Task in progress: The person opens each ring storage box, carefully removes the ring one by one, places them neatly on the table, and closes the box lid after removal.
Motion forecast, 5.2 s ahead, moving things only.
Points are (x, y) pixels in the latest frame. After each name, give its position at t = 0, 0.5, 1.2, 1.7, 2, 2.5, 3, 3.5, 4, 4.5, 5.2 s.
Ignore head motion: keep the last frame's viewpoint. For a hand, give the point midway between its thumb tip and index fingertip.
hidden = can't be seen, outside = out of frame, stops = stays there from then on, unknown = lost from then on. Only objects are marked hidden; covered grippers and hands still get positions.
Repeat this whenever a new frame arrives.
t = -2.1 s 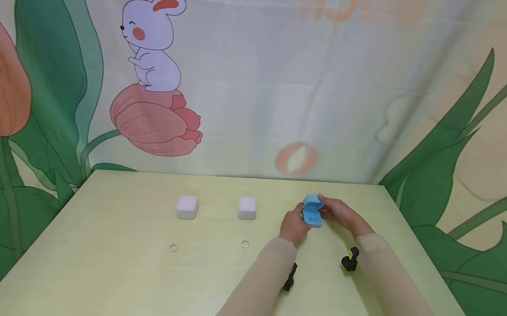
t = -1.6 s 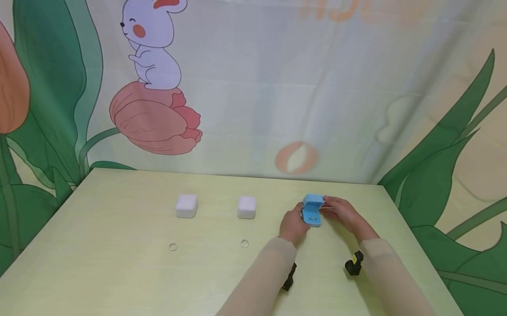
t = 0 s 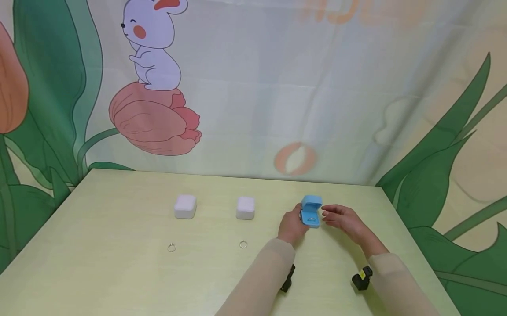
right hand: (310, 205) (306, 208) stops

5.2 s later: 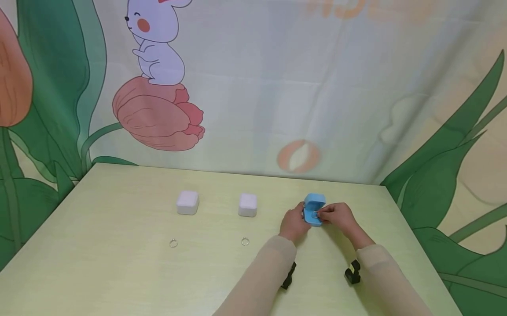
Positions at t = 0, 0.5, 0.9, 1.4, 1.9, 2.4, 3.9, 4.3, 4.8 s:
thin metal ring: (314, 214) (316, 213) (318, 212) (323, 211) (325, 214) (324, 221) (320, 236) (318, 243) (317, 246)
right hand: (306, 208) (306, 208) (308, 207) (312, 206) (315, 208) (314, 213) (309, 227) (309, 232) (307, 233)

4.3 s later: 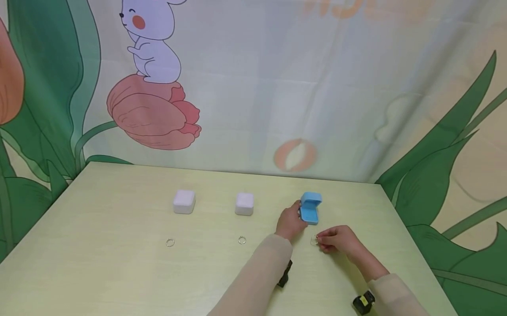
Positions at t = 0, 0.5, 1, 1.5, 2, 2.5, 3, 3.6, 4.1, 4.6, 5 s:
right hand: (305, 230) (303, 232) (303, 232) (303, 232) (303, 233) (303, 233) (303, 233) (303, 232) (303, 231) (303, 228) (306, 219)

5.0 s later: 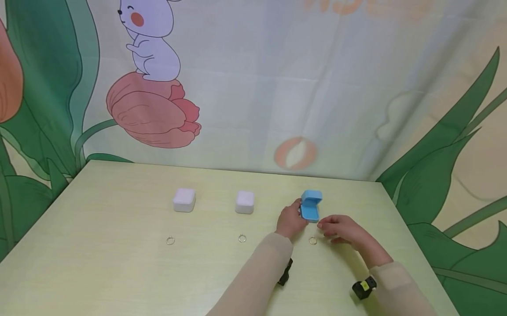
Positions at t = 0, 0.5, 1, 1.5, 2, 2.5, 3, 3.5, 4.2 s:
right hand: (306, 218) (311, 206) (314, 194) (312, 192) (309, 190) (305, 189) (303, 191) stops

